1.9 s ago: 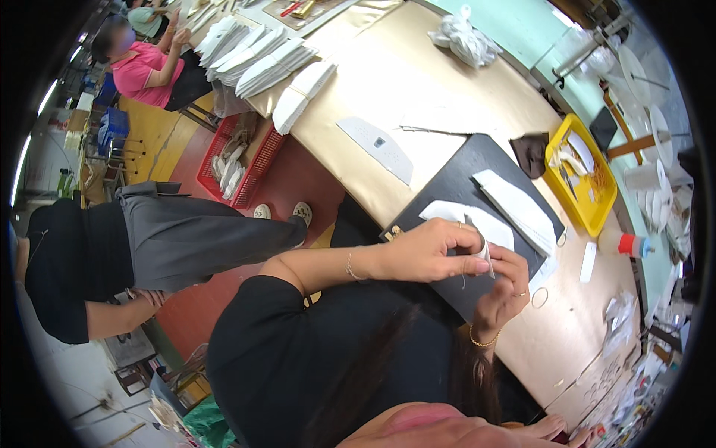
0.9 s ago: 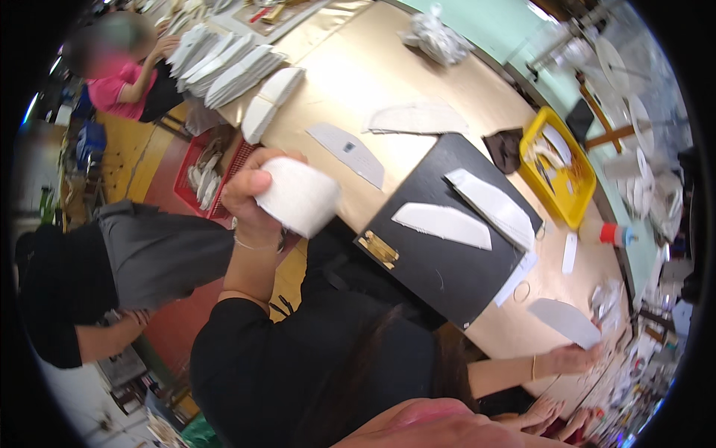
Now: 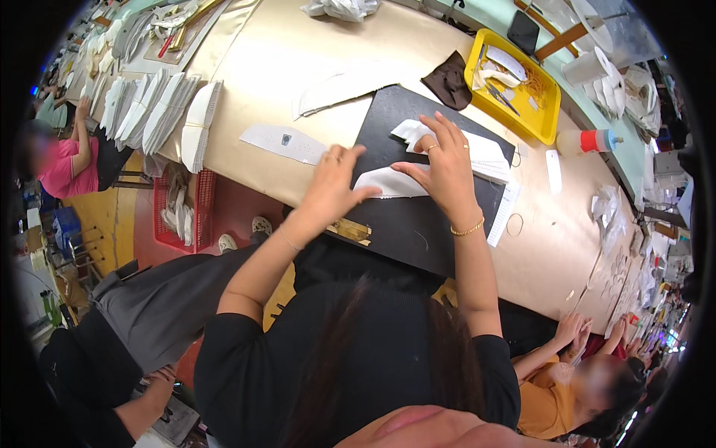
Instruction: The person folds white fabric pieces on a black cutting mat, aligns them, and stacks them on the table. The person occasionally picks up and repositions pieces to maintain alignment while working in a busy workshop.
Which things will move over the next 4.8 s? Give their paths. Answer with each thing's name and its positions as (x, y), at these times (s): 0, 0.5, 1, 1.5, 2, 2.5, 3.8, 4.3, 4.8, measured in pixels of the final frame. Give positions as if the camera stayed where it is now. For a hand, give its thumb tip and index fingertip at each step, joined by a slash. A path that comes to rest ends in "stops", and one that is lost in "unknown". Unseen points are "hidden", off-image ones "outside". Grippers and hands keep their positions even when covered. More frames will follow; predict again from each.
white curved fabric piece: (397, 183) (413, 188) (415, 190) (421, 229) (223, 197) (346, 83) hidden hidden hidden
pale grey backing sheet: hidden hidden hidden (515, 210) (577, 235) hidden hidden hidden hidden
stack of white fabric pieces: (342, 86) (342, 86) (342, 86) (342, 86) (342, 86) (342, 86) (338, 86) (325, 85) (335, 93)
left hand: (372, 184)/(359, 152) (374, 198)/(373, 193) (380, 209)/(381, 215) (366, 237)/(381, 241) (163, 232)/(178, 166) (309, 100)/(293, 105) (351, 96)/(337, 65) (332, 90)/(325, 73) (333, 108)/(325, 85)
right hand: (401, 163)/(423, 150) (394, 217)/(401, 210) (384, 237)/(404, 212) (566, 210)/(556, 220) (620, 254)/(617, 247) (413, 152)/(437, 135) (389, 208)/(399, 197) (348, 216)/(352, 205) (367, 44)/(379, 31)

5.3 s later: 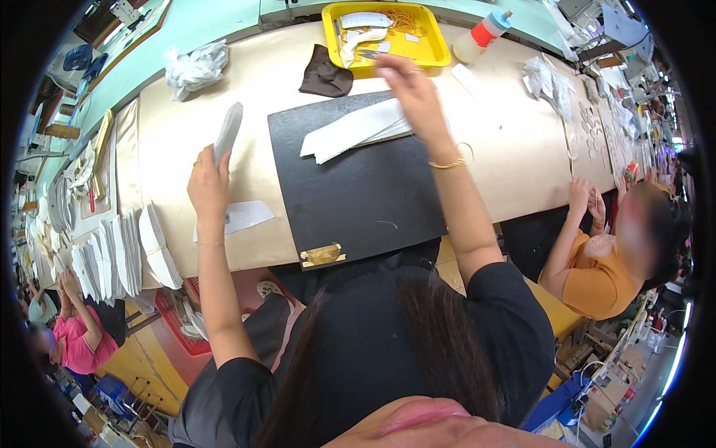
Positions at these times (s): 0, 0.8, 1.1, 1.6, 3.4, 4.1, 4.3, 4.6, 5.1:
stack of white fabric pieces: (225, 139) (230, 176) (297, 184) (317, 250) (181, 238) (175, 245) stops
grey curved piece with label: (241, 216) (241, 216) (241, 216) (241, 216) (241, 216) (117, 316) (107, 328) (108, 324) (109, 320)
rubber band: (464, 152) (481, 129) (365, 157) (355, 239) hidden (174, 245) stops
left hand: (228, 156)/(215, 150) (217, 146)/(223, 141) (284, 188)/(300, 158) (334, 226)/(323, 204) (206, 230)/(199, 232) (94, 320)/(89, 326) (79, 339)/(76, 346) stops
right hand: (381, 79)/(375, 65) (482, 127)/(483, 121) (360, 159)/(364, 143) (382, 262)/(323, 190) (323, 241)/(315, 233) (328, 225)/(324, 222) stops

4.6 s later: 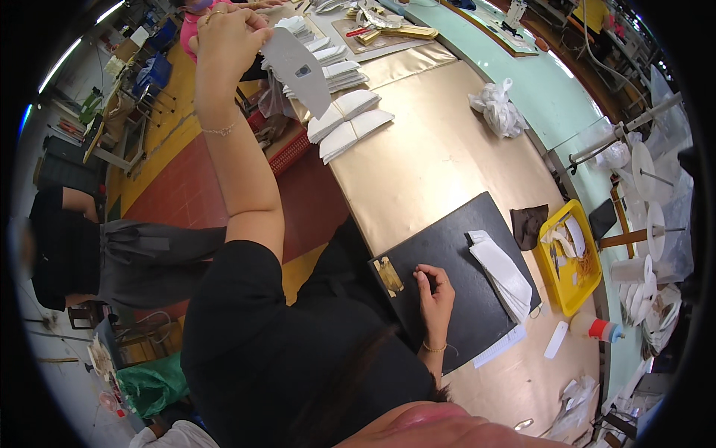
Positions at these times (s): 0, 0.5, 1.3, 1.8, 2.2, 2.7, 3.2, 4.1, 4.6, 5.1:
grey curved piece with label: (299, 72) (295, 71) (303, 73) (409, 43) (444, 104) stops
thick banded bundle of white fabric: (342, 76) (342, 76) (342, 76) (342, 76) (342, 76) (342, 76) (330, 81) (381, 63) (455, 308) (456, 311)
left hand: (265, 34)/(256, 27) (258, 31)/(250, 25) (267, 36)/(262, 33) (397, 27)/(392, 17) (425, 138)/(430, 112) (309, 73)/(293, 75) (321, 93)/(303, 91) (339, 83)/(322, 54) (418, 309)/(455, 279) (429, 310)/(459, 289)
right hand: (420, 273)/(420, 269) (420, 273)/(420, 268) (420, 272)/(420, 268) (421, 273)/(421, 267) (421, 273)/(421, 269) (419, 265)/(420, 262) (417, 267)/(418, 261) (462, 300)/(466, 296) (507, 331)/(511, 328) (446, 309)/(456, 313)

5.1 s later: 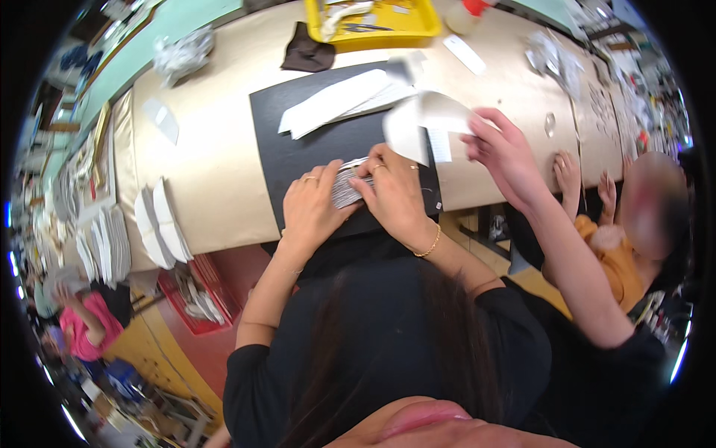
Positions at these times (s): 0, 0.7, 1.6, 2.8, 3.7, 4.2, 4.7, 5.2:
grey curved piece with label: (161, 119) (161, 119) (161, 119) (198, 128) (213, 134) (213, 137) (214, 137) hidden
thick banded bundle of white fabric: (352, 183) (347, 186) (331, 192) stops
glossy off-white fabric piece: (423, 118) (423, 118) (357, 102) (273, 97) (217, 127) (215, 130) (215, 130) (203, 146)
left hand: (355, 198)/(339, 161) (367, 165)/(340, 123) (201, 120)/(186, 106) (179, 162)/(185, 154) (192, 153)/(198, 163) (192, 154)/(197, 166) (193, 154)/(197, 166) (186, 176)/(180, 181)
right hand: (355, 185)/(364, 174) (354, 189)/(357, 173) (338, 101)/(340, 98) (235, 100)/(234, 96) (213, 100)/(223, 99) (212, 102)/(223, 101) (213, 103)/(223, 101) (199, 133)/(181, 122)

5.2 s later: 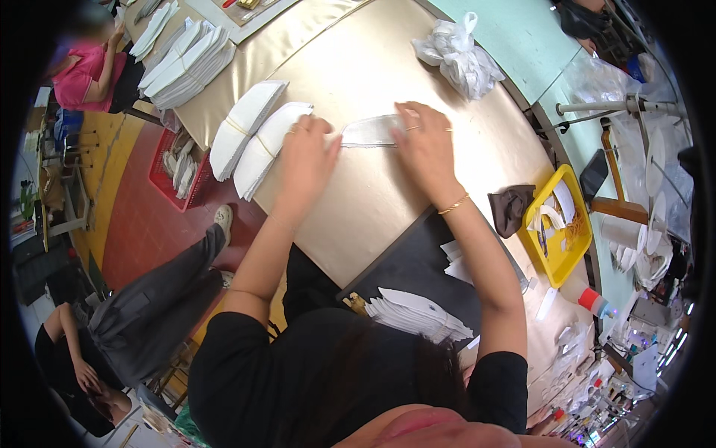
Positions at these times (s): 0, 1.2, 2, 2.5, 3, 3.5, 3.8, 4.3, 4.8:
glossy off-white fabric piece: (373, 132) (396, 129) (359, 126) (377, 124) (368, 171) (377, 187) (378, 190) (380, 189) (393, 192)
left hand: (337, 140)/(325, 133) (393, 144)/(389, 107) (359, 139)/(339, 112) (347, 142)/(335, 136) (348, 189)/(348, 196) (367, 216)/(367, 220) (372, 220)/(370, 225) (377, 223)/(372, 226) (383, 226)/(380, 231)
right hand: (393, 133)/(397, 105) (400, 121)/(401, 93) (364, 106)/(368, 71) (367, 163)/(364, 152) (369, 206)/(370, 194) (374, 226)/(378, 225) (377, 229)/(381, 230) (383, 229)/(386, 229) (390, 232)/(393, 230)

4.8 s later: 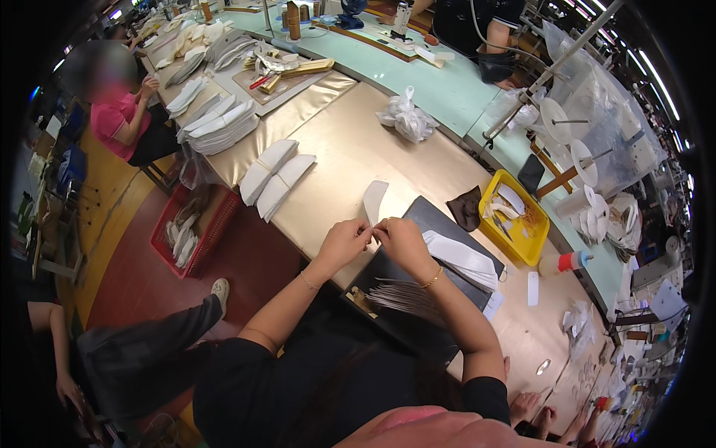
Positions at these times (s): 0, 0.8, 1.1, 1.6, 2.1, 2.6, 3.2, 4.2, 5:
glossy off-white fabric piece: (374, 203) (375, 208) (366, 223) (371, 222) (369, 224) (311, 205) (398, 212) (456, 284) (498, 301)
clear plastic film: hidden hidden hidden hidden (409, 219) (542, 265) (462, 271) (484, 332) (492, 351)
left hand: (370, 230)/(368, 238) (364, 226)/(363, 232) (364, 222)/(362, 229) (373, 226)/(370, 226) (337, 227)/(332, 231) (281, 205)/(295, 204) (325, 211)/(344, 202) (428, 261)/(430, 265) (500, 289)/(504, 283)
right hand: (376, 232)/(378, 233) (372, 228)/(376, 227) (368, 227)/(371, 227) (366, 225)/(377, 224) (429, 211)/(440, 219) (538, 236)/(539, 242) (456, 238)/(443, 230) (485, 292)/(477, 284) (517, 302)/(523, 296)

